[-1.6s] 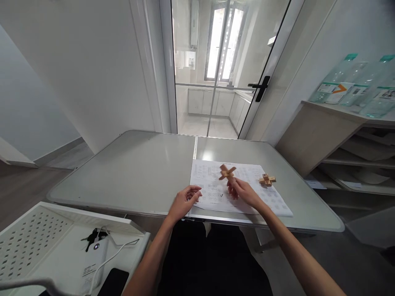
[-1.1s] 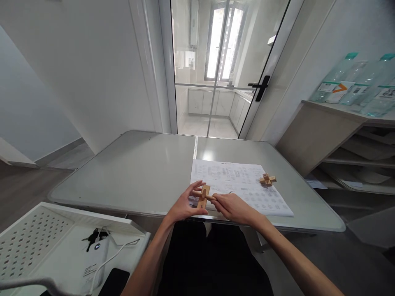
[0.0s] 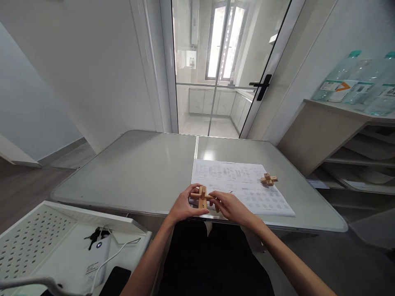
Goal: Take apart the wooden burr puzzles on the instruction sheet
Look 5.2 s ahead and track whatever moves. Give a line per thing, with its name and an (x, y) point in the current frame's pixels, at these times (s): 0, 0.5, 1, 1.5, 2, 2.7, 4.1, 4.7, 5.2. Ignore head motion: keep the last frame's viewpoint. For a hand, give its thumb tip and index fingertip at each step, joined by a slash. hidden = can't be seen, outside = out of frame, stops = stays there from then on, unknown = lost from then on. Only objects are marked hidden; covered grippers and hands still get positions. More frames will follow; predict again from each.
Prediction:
reddish flat-slat wooden cross puzzle: (202, 197) (201, 196) (198, 193) (198, 191) (200, 193) (200, 193) (200, 183) stops
left hand: (208, 212)/(203, 188) (208, 212)/(203, 187) (206, 208)/(198, 182) (208, 205)/(197, 181) (210, 208)/(201, 181) (208, 208)/(201, 183) (200, 191)/(196, 186) (194, 186)/(195, 187) (198, 188)/(198, 189)
right hand: (212, 200)/(209, 203) (211, 199)/(208, 199) (206, 195)/(202, 196) (209, 187)/(206, 190) (208, 189)/(207, 191) (208, 189)/(210, 193) (206, 186)/(207, 189) (203, 186)/(205, 189) (206, 187)/(208, 190)

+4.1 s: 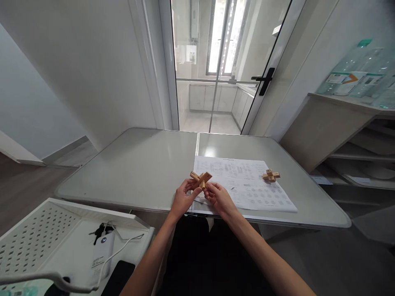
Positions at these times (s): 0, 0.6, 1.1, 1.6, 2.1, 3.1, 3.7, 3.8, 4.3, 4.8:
reddish flat-slat wooden cross puzzle: (201, 179) (200, 180) (203, 180) (203, 180) (214, 174) (211, 185) (210, 191) (211, 191) stops
left hand: (201, 188)/(198, 183) (196, 183)/(196, 184) (199, 185)/(200, 185) (198, 185)/(199, 184) (194, 181)/(195, 180) (198, 179)/(204, 188) (205, 182)/(206, 187) stops

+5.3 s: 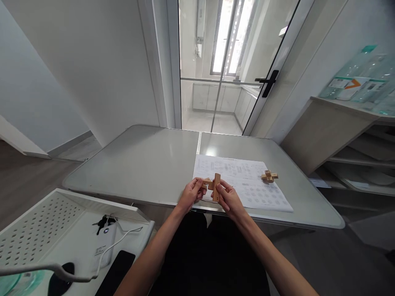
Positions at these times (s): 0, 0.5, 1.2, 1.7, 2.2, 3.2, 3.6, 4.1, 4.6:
reddish flat-slat wooden cross puzzle: (214, 187) (214, 185) (213, 185) (213, 186) (214, 188) (214, 186) (213, 186) (203, 180) (204, 183)
left hand: (203, 178)/(206, 185) (202, 178)/(205, 184) (202, 178)/(205, 185) (202, 179)/(205, 185) (202, 180)/(205, 186) (202, 179)/(205, 185) (201, 179)/(203, 185) (191, 172)/(189, 176) (198, 178)/(194, 181)
right hand: (217, 184)/(212, 181) (216, 183)/(211, 181) (216, 184)/(211, 182) (216, 184)/(211, 182) (216, 185)/(211, 183) (218, 185)/(211, 183) (217, 184)/(211, 182) (217, 180)/(221, 184) (211, 185)/(214, 183)

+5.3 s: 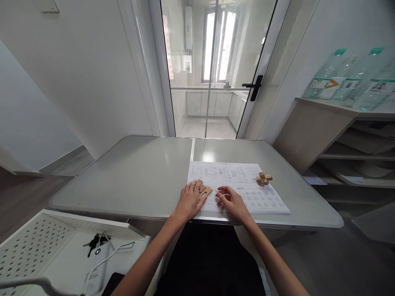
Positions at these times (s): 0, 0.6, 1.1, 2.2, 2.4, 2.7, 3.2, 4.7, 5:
reddish flat-slat wooden cross puzzle: (203, 189) (197, 168) (194, 169) stops
light chunky wooden burr puzzle: (264, 178) (264, 178) (264, 178) (264, 178) (264, 178) (263, 179) (260, 178) (203, 192) (203, 193)
left hand: (206, 197)/(204, 183) (194, 176)/(196, 167) (183, 188)/(181, 180) (184, 190)/(182, 182) (184, 190)/(182, 183) (184, 191)/(182, 183) (184, 191)/(182, 183) (212, 202)/(207, 186) (211, 201)/(208, 187)
right hand: (218, 193)/(218, 191) (220, 194)/(218, 195) (220, 193)/(219, 195) (223, 192)/(221, 193) (236, 185)/(236, 183) (266, 176)/(273, 175) (262, 177)/(266, 178) (210, 190)/(211, 192) (210, 191)/(211, 193)

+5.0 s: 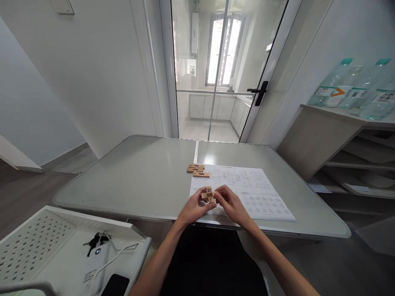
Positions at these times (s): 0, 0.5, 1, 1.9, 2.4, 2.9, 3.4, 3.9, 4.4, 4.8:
light chunky wooden burr puzzle: (208, 195) (206, 195) (206, 194) (205, 195) (208, 196) (209, 191) (209, 194) (209, 197) (214, 197) (219, 196)
left hand: (216, 204)/(213, 190) (213, 202)/(213, 192) (211, 199)/(212, 194) (206, 194)/(210, 199) (207, 194)/(211, 200) (204, 192)/(207, 195) (214, 204)/(208, 190) (216, 208)/(212, 193) (219, 210)/(213, 193) (219, 206)/(212, 190)
right hand: (216, 193)/(216, 195) (214, 194)/(215, 197) (213, 195)/(214, 197) (211, 199)/(212, 193) (207, 205)/(206, 187) (217, 195)/(221, 181) (217, 198)/(218, 185) (214, 194)/(213, 196) (223, 189)/(221, 196) (230, 188)/(233, 196)

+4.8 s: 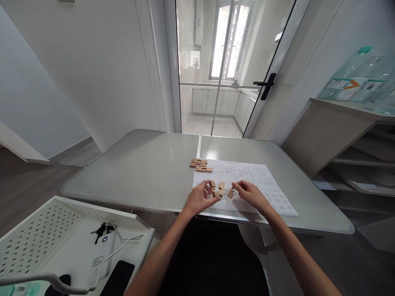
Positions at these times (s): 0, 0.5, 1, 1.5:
light chunky wooden burr puzzle: (221, 190) (221, 189) (224, 190) (200, 175)
left hand: (221, 199)/(214, 184) (223, 201)/(218, 185) (231, 201)/(229, 185) (207, 181)/(201, 171)

